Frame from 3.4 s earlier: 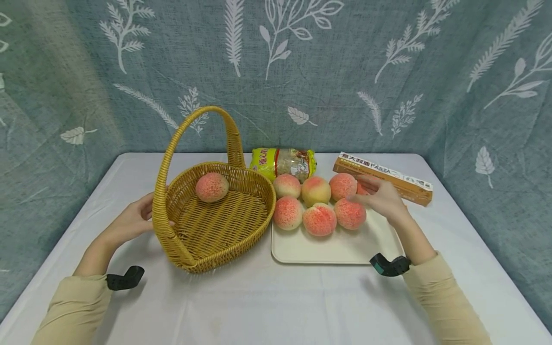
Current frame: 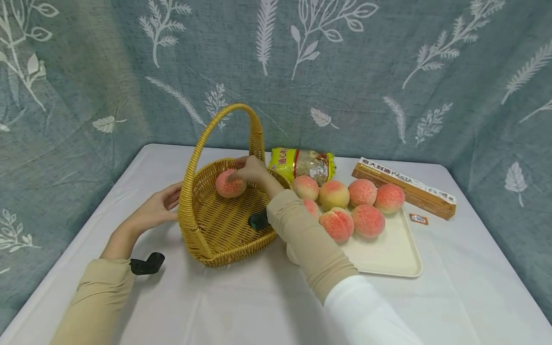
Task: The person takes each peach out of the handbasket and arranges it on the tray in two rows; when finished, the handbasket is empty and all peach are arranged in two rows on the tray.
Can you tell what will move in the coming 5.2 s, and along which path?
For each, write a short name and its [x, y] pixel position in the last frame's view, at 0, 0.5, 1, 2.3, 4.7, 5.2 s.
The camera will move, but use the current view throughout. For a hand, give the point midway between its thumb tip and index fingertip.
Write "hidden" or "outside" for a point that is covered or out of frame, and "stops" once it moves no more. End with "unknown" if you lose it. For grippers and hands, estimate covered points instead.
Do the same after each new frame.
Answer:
pink peach: [230, 183] [232, 186] [234, 190] [257, 194] [406, 213] [408, 216]
right hand: [221, 170] [221, 179] [226, 184] [250, 191] [397, 210] [399, 213]

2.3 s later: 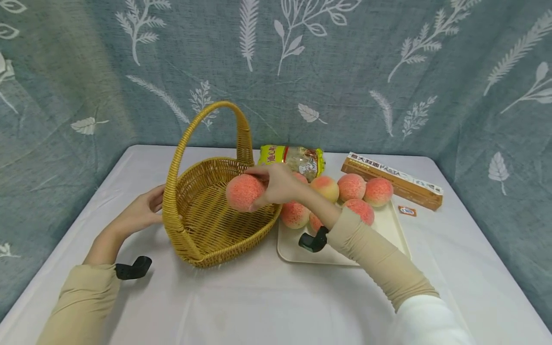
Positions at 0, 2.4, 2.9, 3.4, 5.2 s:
pink peach: [245, 193] [394, 206] [396, 209] [395, 212] [390, 217]
right hand: [237, 189] [385, 203] [387, 206] [386, 208] [380, 213]

